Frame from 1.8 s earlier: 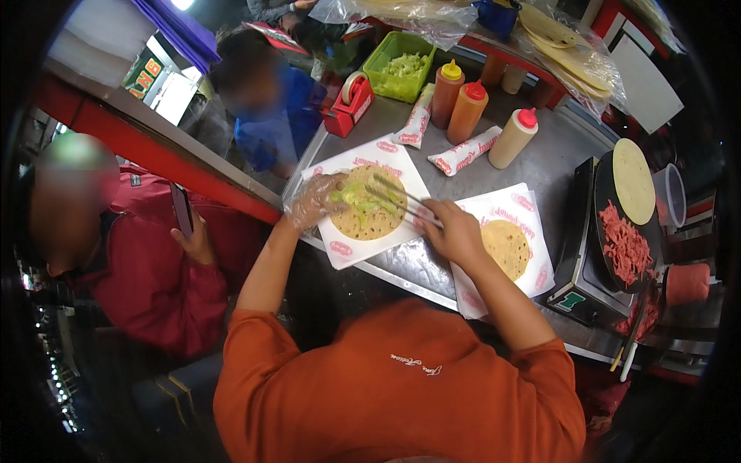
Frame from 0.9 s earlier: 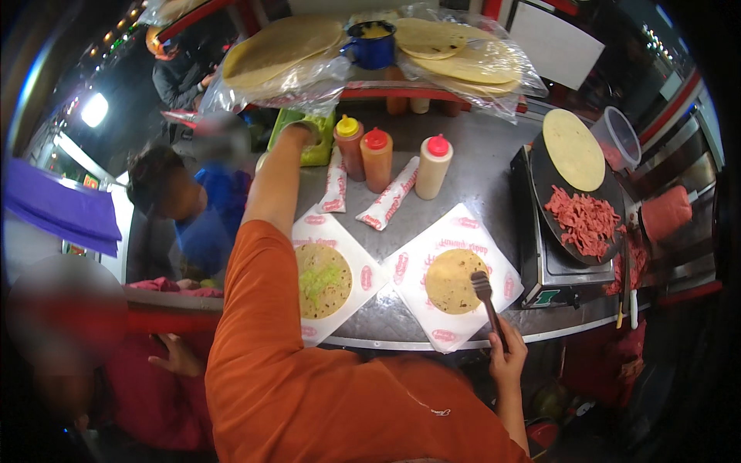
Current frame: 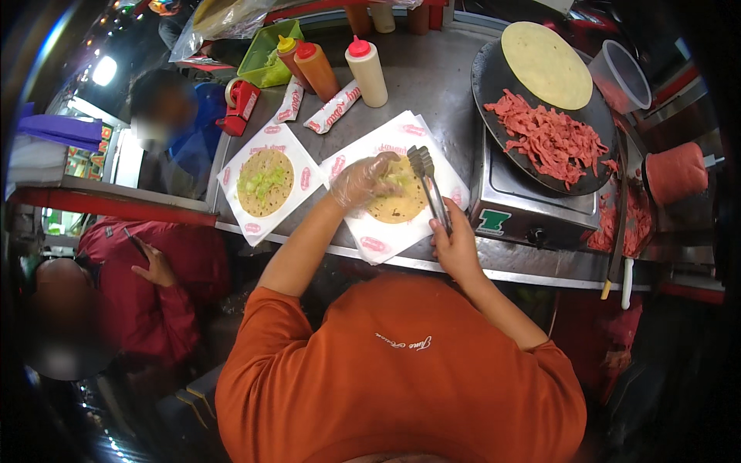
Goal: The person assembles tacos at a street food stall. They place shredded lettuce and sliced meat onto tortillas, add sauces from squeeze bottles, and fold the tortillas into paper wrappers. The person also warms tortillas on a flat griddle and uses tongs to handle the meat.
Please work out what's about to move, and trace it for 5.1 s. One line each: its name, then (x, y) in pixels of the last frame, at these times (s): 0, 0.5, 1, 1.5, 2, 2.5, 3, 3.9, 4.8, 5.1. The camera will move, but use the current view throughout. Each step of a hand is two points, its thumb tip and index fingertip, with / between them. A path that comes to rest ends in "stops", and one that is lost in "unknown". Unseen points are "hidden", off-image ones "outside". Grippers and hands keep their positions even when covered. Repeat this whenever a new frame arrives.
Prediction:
metal tongs: (431, 188) (414, 195) (361, 168) (301, 198) (277, 69) (614, 117) (578, 21) (600, 150) (602, 140) (631, 126)
large pale tortilla: (546, 65) (546, 65) (546, 65) (546, 65) (546, 65) (546, 65) (556, 13) (546, 68) stops
left hand: (396, 191)/(392, 160) (376, 172)/(375, 170) (268, 163)/(272, 158) (254, 194)/(249, 176) (262, 196)/(256, 184) (293, 250)/(306, 240) (441, 280)/(440, 269) (493, 310)/(487, 289) (370, 309)/(366, 297) (338, 276)/(326, 262)
right hand: (432, 223)/(442, 200) (431, 230)/(439, 205) (377, 198)/(379, 174) (324, 204)/(318, 186) (283, 98)/(295, 84) (611, 150)/(598, 165) (600, 49)/(593, 45) (596, 165)/(595, 146) (604, 149)/(600, 136) (639, 148)/(637, 136)

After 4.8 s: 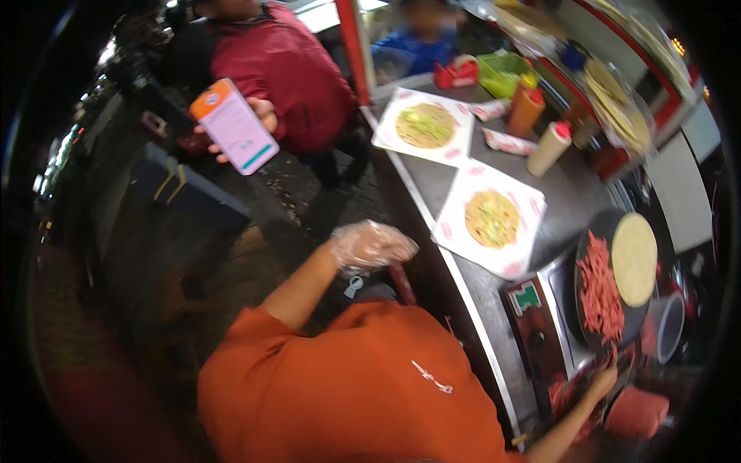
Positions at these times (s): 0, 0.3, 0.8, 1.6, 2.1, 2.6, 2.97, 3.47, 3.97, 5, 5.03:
metal tongs: (614, 351) (640, 357) (494, 233) (617, 342) (622, 338) (626, 337) (652, 341) (425, 143) (545, 184) (617, 346) (620, 352)
portion of sliced meat: hidden hidden hidden hidden hidden (630, 333) (659, 317) (411, 117) (426, 130) stops
left hand: (404, 258)/(406, 251) (407, 220)/(408, 205) (463, 239)/(490, 191) (469, 218)/(478, 210) (487, 208)/(490, 197) (442, 177)/(445, 167) (382, 134)/(378, 117) (407, 155)/(423, 113) (414, 140)/(411, 131) (407, 113)/(403, 105) (406, 113)/(403, 105)
right hand: (609, 357)/(615, 347) (631, 375)/(637, 368) (497, 272)/(505, 251) (579, 359)/(595, 354) (609, 350)/(613, 345) (609, 355)/(617, 349) (641, 357)/(646, 349) (441, 170)/(444, 151) (530, 222)/(552, 211) (605, 354)/(611, 346) (608, 359)/(612, 353)

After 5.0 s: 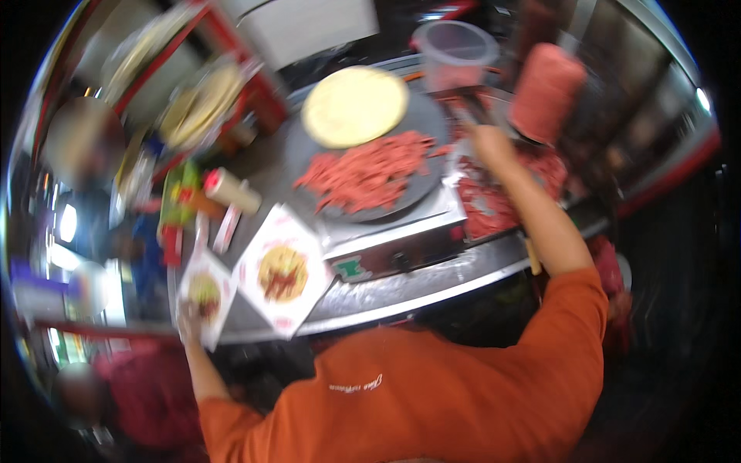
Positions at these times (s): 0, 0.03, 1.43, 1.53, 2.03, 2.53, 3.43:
metal tongs: (467, 117) (474, 112) (285, 249) (318, 268) (477, 137) (479, 130) (524, 157)
left hand: (195, 300)/(190, 298) (195, 300)/(190, 298) (212, 294)/(211, 291) (216, 299)/(214, 295) (268, 294)/(258, 292) (266, 298)/(263, 298) (245, 302)/(241, 297)
right hand: (471, 134)/(465, 124) (478, 130)/(474, 122) (304, 272)/(298, 249) (335, 289)/(334, 269) (484, 159)/(485, 145) (483, 141)/(480, 126) (521, 192)/(521, 185)

